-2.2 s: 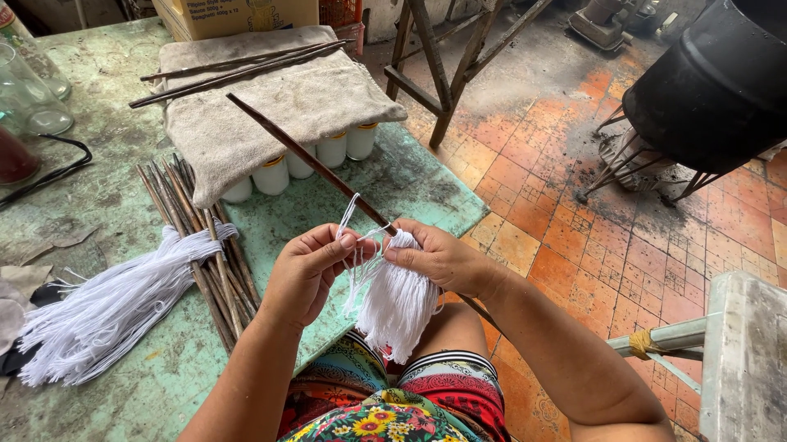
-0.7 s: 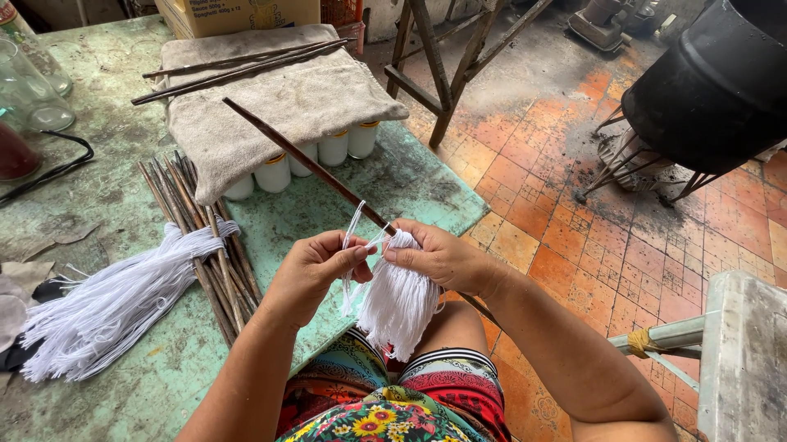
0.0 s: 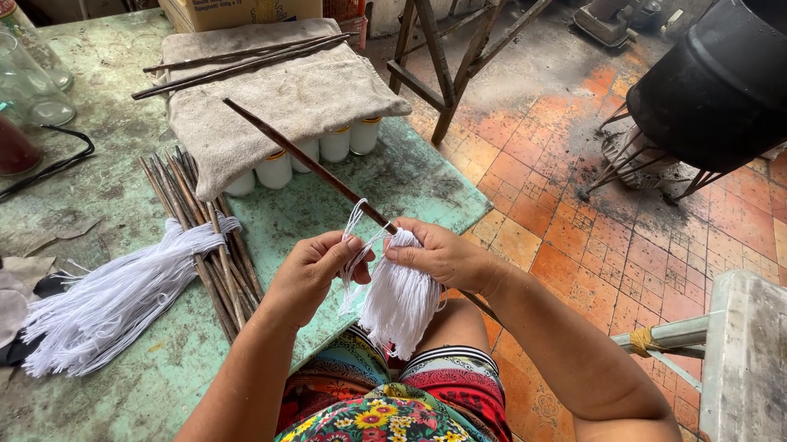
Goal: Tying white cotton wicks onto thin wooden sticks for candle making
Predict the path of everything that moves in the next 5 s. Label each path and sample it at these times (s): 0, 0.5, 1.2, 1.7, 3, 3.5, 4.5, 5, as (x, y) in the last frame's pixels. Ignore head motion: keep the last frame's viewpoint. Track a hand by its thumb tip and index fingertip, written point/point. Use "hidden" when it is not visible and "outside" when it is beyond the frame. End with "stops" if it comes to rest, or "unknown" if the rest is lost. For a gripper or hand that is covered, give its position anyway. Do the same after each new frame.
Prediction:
small bunch of white wicks: (348, 246) (349, 244) (338, 227) (316, 220) (338, 239) (332, 232) (332, 213) (325, 230)
left hand: (358, 240)/(370, 256) (373, 253)/(368, 262) (365, 231)/(363, 232) (328, 209)/(332, 219) (376, 241)/(378, 237) (364, 232)/(360, 233) (338, 212)/(353, 221) (341, 221)/(356, 229)

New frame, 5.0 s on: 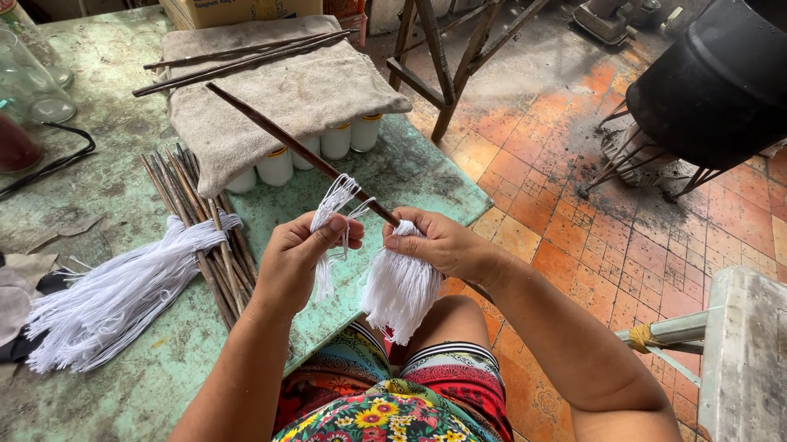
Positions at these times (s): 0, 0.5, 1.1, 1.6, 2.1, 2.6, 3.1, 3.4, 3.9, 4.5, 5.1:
long dark wooden stick: (359, 194) (357, 196) (340, 197) (357, 194) (360, 192) (352, 197) (353, 200) (357, 199) (393, 231) (382, 255) (416, 236)
thick bundle of white wicks: (402, 282) (399, 284) (395, 282) (393, 274) (389, 274) (391, 280) (392, 280) (392, 279) (400, 300) (382, 317) (398, 324)
small bunch of white wicks: (325, 226) (346, 235) (337, 232) (341, 226) (342, 226) (344, 232) (344, 231) (340, 226) (326, 219) (374, 228) (395, 249)
left hand: (341, 217)/(356, 226) (385, 256)/(378, 245) (384, 246)/(377, 238) (358, 237)/(365, 235) (361, 237)/(362, 236) (379, 247)/(373, 248) (381, 252)/(378, 248) (373, 246)/(367, 242) (335, 232)/(328, 213) (363, 187)/(374, 212) (202, 42)/(215, 31)
right hand: (386, 238)/(391, 243) (383, 240)/(388, 245) (383, 245)/(384, 229) (382, 237)/(380, 233) (376, 237)/(375, 234) (378, 245)/(381, 244) (380, 248)/(384, 246) (379, 250)/(383, 248) (418, 226)/(399, 254) (391, 271)/(381, 291) (424, 247)/(420, 238)

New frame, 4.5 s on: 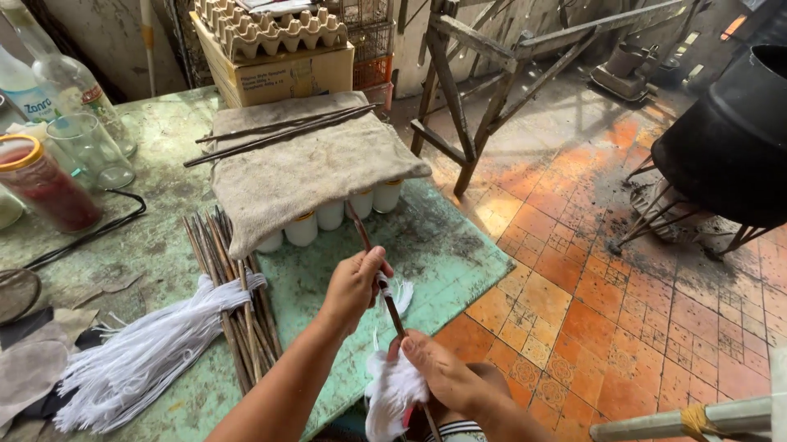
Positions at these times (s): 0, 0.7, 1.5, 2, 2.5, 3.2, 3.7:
long dark wooden stick: (396, 319) (434, 295) (429, 339) (418, 372) (393, 386) (386, 382) (423, 359)
thick bundle of white wicks: (393, 387) (410, 396) (431, 408) outside outside outside (425, 436)
thin brown wooden stick: (280, 124) (283, 117) hidden hidden (239, 240) (122, 247) (168, 367)
small bunch of white wicks: (389, 290) (411, 308) (416, 314) (386, 362) (364, 396) (200, 251) (133, 332)
left hand: (379, 249)/(389, 274) (244, 116)/(257, 106) unknown
right hand: (404, 338)/(394, 357) (442, 308)/(438, 298) (435, 330)/(408, 292) (426, 364)/(371, 328) (403, 379)/(349, 364) (387, 365)/(371, 316) (421, 333)/(413, 319)

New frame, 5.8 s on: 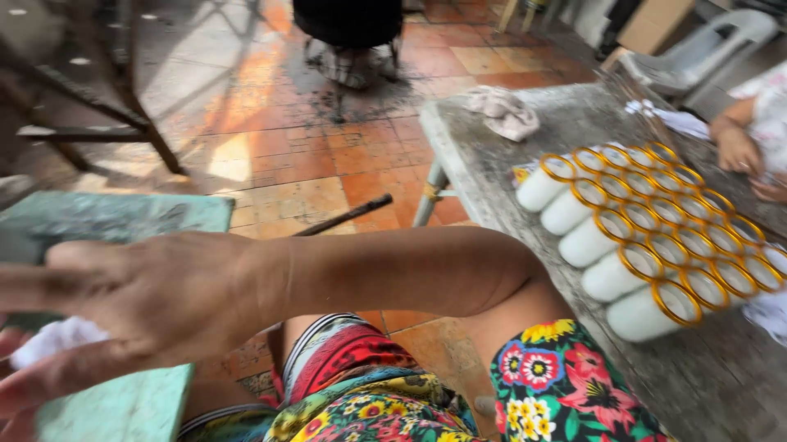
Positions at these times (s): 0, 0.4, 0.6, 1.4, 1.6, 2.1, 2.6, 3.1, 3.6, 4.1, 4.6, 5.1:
long dark wooden stick: (307, 232) outside outside outside outside (5, 355) (11, 346) (30, 344) (37, 339) (36, 357) (34, 354) (21, 398)
thick bundle of white wicks: (59, 340) outside (150, 397) (167, 387) (160, 384) (169, 398) (168, 398) (185, 386) (200, 379) (197, 391) (205, 384) (197, 396)
small bunch of white wicks: hidden hidden hidden hidden hidden hidden hidden outside (130, 441) (137, 410) (115, 424) outside
left hand: (35, 344)/(46, 296) (73, 400)/(58, 380) (115, 381)/(83, 365) (122, 374)/(95, 357) (110, 371)/(109, 364) (84, 379)/(94, 370) (116, 377)/(126, 380) (104, 389)/(120, 379) (116, 388)/(125, 383) (140, 383)/(139, 381) (105, 395)/(110, 386) outside
right hand: (21, 395)/outside (38, 387)/(42, 372) (76, 376)/(80, 356) (92, 364)/(110, 355) (107, 365)/(116, 352) (105, 376)/(121, 367) (108, 374)/(124, 366) (126, 369)/(133, 363) (140, 357)/(140, 354) (142, 369)/(135, 361) (146, 364)/(145, 360) (140, 377)/(140, 372)

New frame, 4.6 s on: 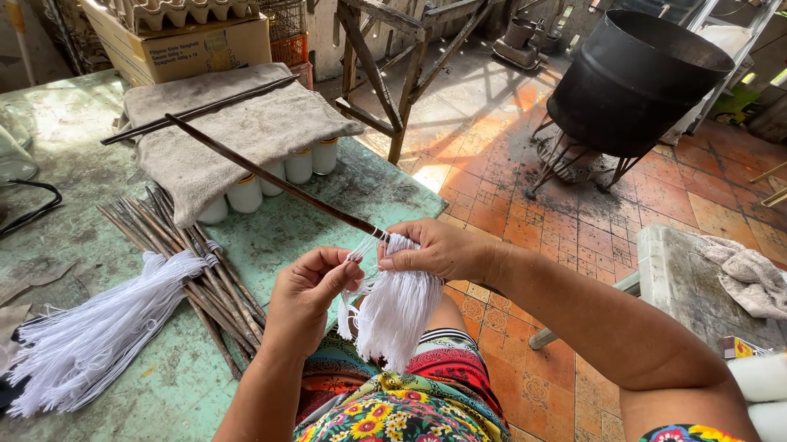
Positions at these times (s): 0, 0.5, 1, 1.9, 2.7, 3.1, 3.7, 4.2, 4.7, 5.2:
long dark wooden stick: (343, 217) (326, 235) (322, 224) (340, 209) (330, 227) (324, 231) (334, 216) (332, 226) (332, 231) (335, 224)
thick bundle of white wicks: (398, 302) (392, 305) (375, 299) (382, 294) (387, 304) stops
small bunch of white wicks: (348, 285) (309, 264) (320, 266) (323, 260) (330, 260) (282, 252) (320, 252) stops
left hand: (357, 264)/(358, 262) (308, 240)/(314, 244) (361, 263)/(360, 254) (348, 257)/(352, 255) (358, 264)/(360, 259) (292, 235)/(315, 248) (352, 265)/(355, 262) (333, 252)/(344, 255) (347, 254)/(348, 257) (352, 259)/(352, 258)
right hand: (381, 264)/(378, 262) (376, 268)/(374, 266) (371, 264)/(369, 247) (365, 254)/(370, 253) (367, 267)/(362, 265) (366, 269)/(362, 268) (363, 260)/(364, 259) (364, 269)/(362, 266) (370, 272)/(363, 265) (370, 270)/(360, 259)

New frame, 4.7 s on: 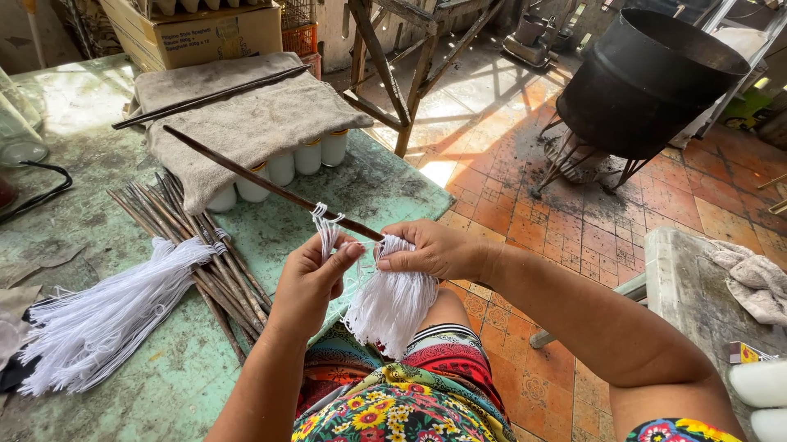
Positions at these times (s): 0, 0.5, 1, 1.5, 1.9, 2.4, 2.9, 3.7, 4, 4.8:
long dark wooden stick: (342, 221) (345, 214) (346, 214) (344, 219) (344, 215) (342, 215) (352, 204) (362, 186) (374, 184) (382, 201)
thick bundle of white wicks: (391, 297) (392, 293) (397, 295) (399, 295) (397, 293) (393, 289) (401, 286) (413, 271) (422, 263) (413, 278)
small bunch of white wicks: (328, 243) (326, 239) (305, 235) (307, 243) (303, 244) (308, 244) (285, 226) (297, 209) (317, 207) (312, 196)
left hand: (356, 245)/(358, 247) (362, 250)/(361, 249) (327, 240)/(333, 247) (319, 244)/(323, 251) (309, 243)/(317, 258) (324, 251)/(329, 259) (288, 276)/(307, 282) (313, 268)/(325, 262) (320, 244)/(273, 183) (349, 211)/(313, 200)
right hand: (378, 264)/(371, 256) (378, 262)/(368, 250) (382, 254)/(378, 252) (382, 255)/(382, 253) (383, 254)/(385, 254) (376, 251)/(375, 246) (392, 246)/(386, 239) (404, 226)/(399, 231) (409, 215)/(401, 217) (397, 226)/(394, 228)

